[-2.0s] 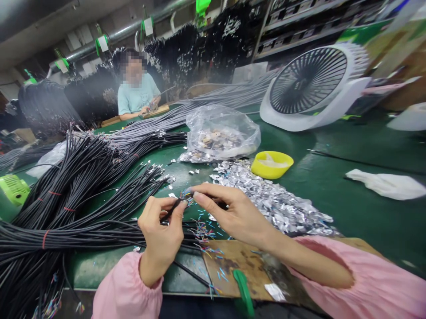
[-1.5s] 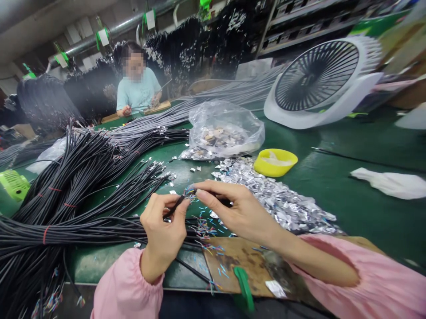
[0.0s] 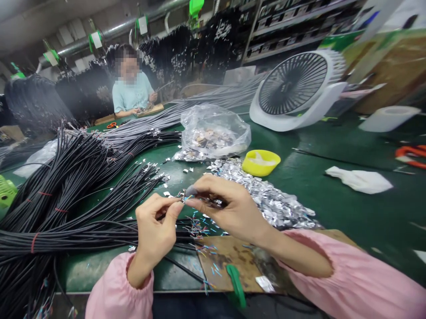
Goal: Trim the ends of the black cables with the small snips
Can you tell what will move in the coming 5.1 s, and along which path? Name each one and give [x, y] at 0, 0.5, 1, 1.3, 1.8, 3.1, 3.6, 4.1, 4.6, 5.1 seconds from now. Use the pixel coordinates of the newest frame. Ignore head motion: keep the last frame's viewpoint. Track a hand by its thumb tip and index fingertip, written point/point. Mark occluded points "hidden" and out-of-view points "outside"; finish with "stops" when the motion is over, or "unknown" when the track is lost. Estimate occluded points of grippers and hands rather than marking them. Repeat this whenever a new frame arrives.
small dark snips: [212, 200] [207, 183] [201, 185] [202, 185] [208, 185] [225, 190] [222, 185] [223, 199] [224, 189] [225, 187]
left hand: [179, 203]/[184, 206] [181, 201]/[183, 208] [178, 196]/[183, 217] [182, 195]/[182, 217] [181, 197]/[183, 217] [184, 203]/[184, 207] [186, 206]/[188, 209] [180, 202]/[184, 211] [181, 201]/[182, 209] [183, 206]/[185, 211]
right hand: [184, 200]/[188, 201] [181, 197]/[190, 196] [178, 194]/[186, 191] [180, 191]/[190, 192] [183, 191]/[191, 192] [194, 193]/[188, 182] [192, 190]/[185, 184] [196, 195]/[184, 183] [191, 190]/[187, 178] [190, 192]/[189, 183]

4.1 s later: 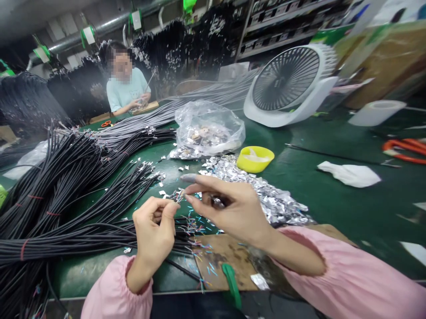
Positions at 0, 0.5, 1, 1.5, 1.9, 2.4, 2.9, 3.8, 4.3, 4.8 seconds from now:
small dark snips: [217, 199] [218, 188] [219, 187] [220, 185] [217, 189] [216, 192] [218, 193] [217, 186] [210, 181] [206, 179]
black cable: [168, 205] [168, 204] [170, 212] [170, 213] [170, 213] [168, 213] [168, 214] [169, 201] hidden hidden
left hand: [174, 202]/[178, 211] [175, 202]/[177, 209] [178, 206]/[179, 212] [179, 206]/[181, 214] [179, 207]/[180, 217] [177, 205]/[178, 214] [178, 207]/[179, 215] [175, 199]/[178, 201] [145, 199]/[144, 201] [158, 184]/[160, 186]
right hand: [190, 196]/[177, 183] [185, 191]/[180, 177] [184, 192]/[183, 183] [182, 193]/[179, 184] [187, 194]/[180, 188] [186, 195]/[179, 182] [187, 195]/[183, 185] [193, 183]/[181, 171] [192, 178]/[179, 171] [190, 176]/[182, 174]

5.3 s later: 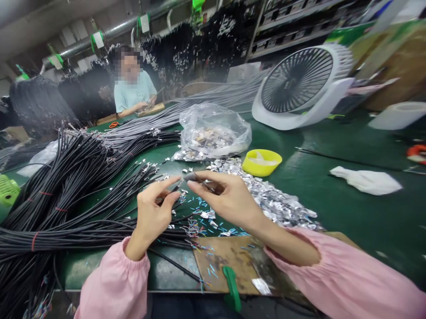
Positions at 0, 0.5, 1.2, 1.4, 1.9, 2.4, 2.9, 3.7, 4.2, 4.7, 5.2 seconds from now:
small dark snips: [212, 186] [212, 193] [208, 196] [207, 199] [209, 199] [209, 199] [214, 190] [214, 193] [192, 210] [185, 204] [200, 185]
few black cables: [170, 191] [173, 197] [168, 194] [169, 196] [169, 195] [169, 195] [172, 198] [169, 199] [176, 202] [173, 199] [180, 220]
left hand: [177, 191]/[182, 178] [185, 198]/[180, 204] [170, 192]/[176, 200] [172, 193]/[177, 202] [173, 194]/[178, 198] [172, 191]/[177, 202] [174, 196]/[178, 197] [172, 194]/[177, 195] [174, 200]/[181, 207] [172, 198]/[180, 200] [192, 214]/[188, 232]
right hand: [188, 182]/[184, 182] [186, 189]/[183, 190] [186, 189]/[179, 187] [184, 193]/[175, 193] [185, 193]/[177, 194] [185, 192]/[178, 193] [185, 186]/[187, 194] [197, 183]/[186, 184] [200, 192]/[185, 194] [197, 191]/[183, 196] [186, 185]/[188, 191]

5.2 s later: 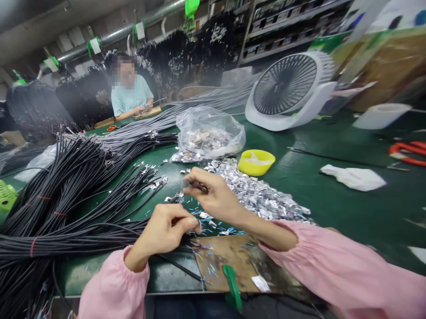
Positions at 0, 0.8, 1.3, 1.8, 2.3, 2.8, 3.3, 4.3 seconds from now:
small dark snips: [198, 186] [212, 200] [209, 205] [210, 203] [211, 203] [210, 203] [210, 203] [197, 186]
few black cables: [180, 222] [169, 206] [166, 209] [164, 208] [165, 211] [164, 211] [165, 205] [172, 205]
left hand: [191, 215]/[188, 233] [180, 205]/[181, 214] [173, 204]/[176, 207] [169, 204]/[172, 205] [170, 206]/[174, 207] [170, 206]/[174, 206] [170, 199]/[175, 211] [180, 198]/[178, 218]
right hand: [184, 186]/[187, 193] [188, 196]/[185, 202] [182, 200]/[189, 214] [184, 195]/[174, 203] [184, 196]/[178, 207] [184, 196]/[175, 204] [186, 196]/[177, 201] [184, 194]/[190, 200]

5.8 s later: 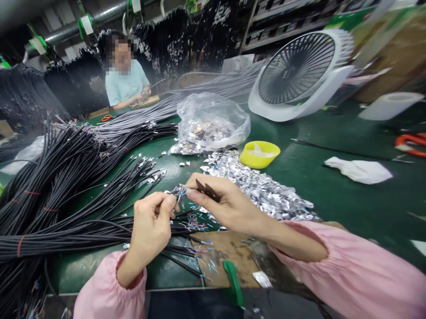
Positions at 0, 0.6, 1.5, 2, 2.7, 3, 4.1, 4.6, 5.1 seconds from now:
small dark snips: [208, 191] [207, 198] [212, 206] [220, 202] [215, 205] [196, 209] [212, 170] [205, 187] [206, 198]
few black cables: [170, 198] [170, 197] [169, 209] [171, 212] [171, 210] [173, 207] [159, 201] [162, 199] [165, 200]
left hand: [174, 195]/[177, 213] [176, 193]/[180, 212] [180, 206]/[180, 208] [178, 208]/[184, 214] [175, 200]/[181, 211] [174, 199]/[181, 213] [160, 190]/[162, 211] [162, 193]/[168, 214] [165, 193]/[171, 212]
right hand: [185, 190]/[193, 204] [185, 193]/[192, 207] [200, 196]/[182, 199] [192, 197]/[188, 204] [197, 203]/[190, 210] [201, 189]/[195, 194] [200, 165]/[199, 169] [178, 187]/[178, 194] [190, 187]/[180, 191]

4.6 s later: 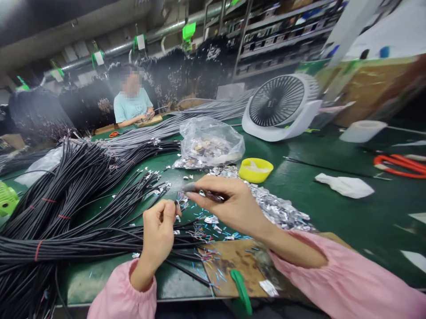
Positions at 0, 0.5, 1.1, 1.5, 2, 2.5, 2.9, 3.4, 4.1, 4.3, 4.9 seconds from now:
small dark snips: [212, 195] [213, 205] [209, 200] [213, 205] [212, 206] [211, 198] [216, 203] [218, 212] stops
few black cables: [173, 206] [176, 208] [176, 209] [176, 210] [174, 210] [175, 217] [171, 214] [168, 215] [172, 216] [172, 215] [172, 209]
left hand: [174, 200]/[178, 221] [176, 201]/[181, 220] [179, 201]/[179, 221] [183, 204]/[185, 219] [184, 209]/[189, 214] [186, 214]/[185, 217] [180, 210]/[179, 215] [175, 209]/[175, 215] [175, 208]/[178, 212] [176, 209]/[177, 211] [175, 202]/[178, 222]
right hand: [188, 195]/[188, 201] [199, 195]/[190, 198] [189, 198]/[195, 212] [192, 200]/[192, 206] [193, 202]/[190, 208] [187, 201]/[201, 214] [190, 204]/[190, 200] [192, 202]/[180, 209] [190, 202]/[179, 207] [190, 202]/[178, 211] [192, 200]/[183, 209]

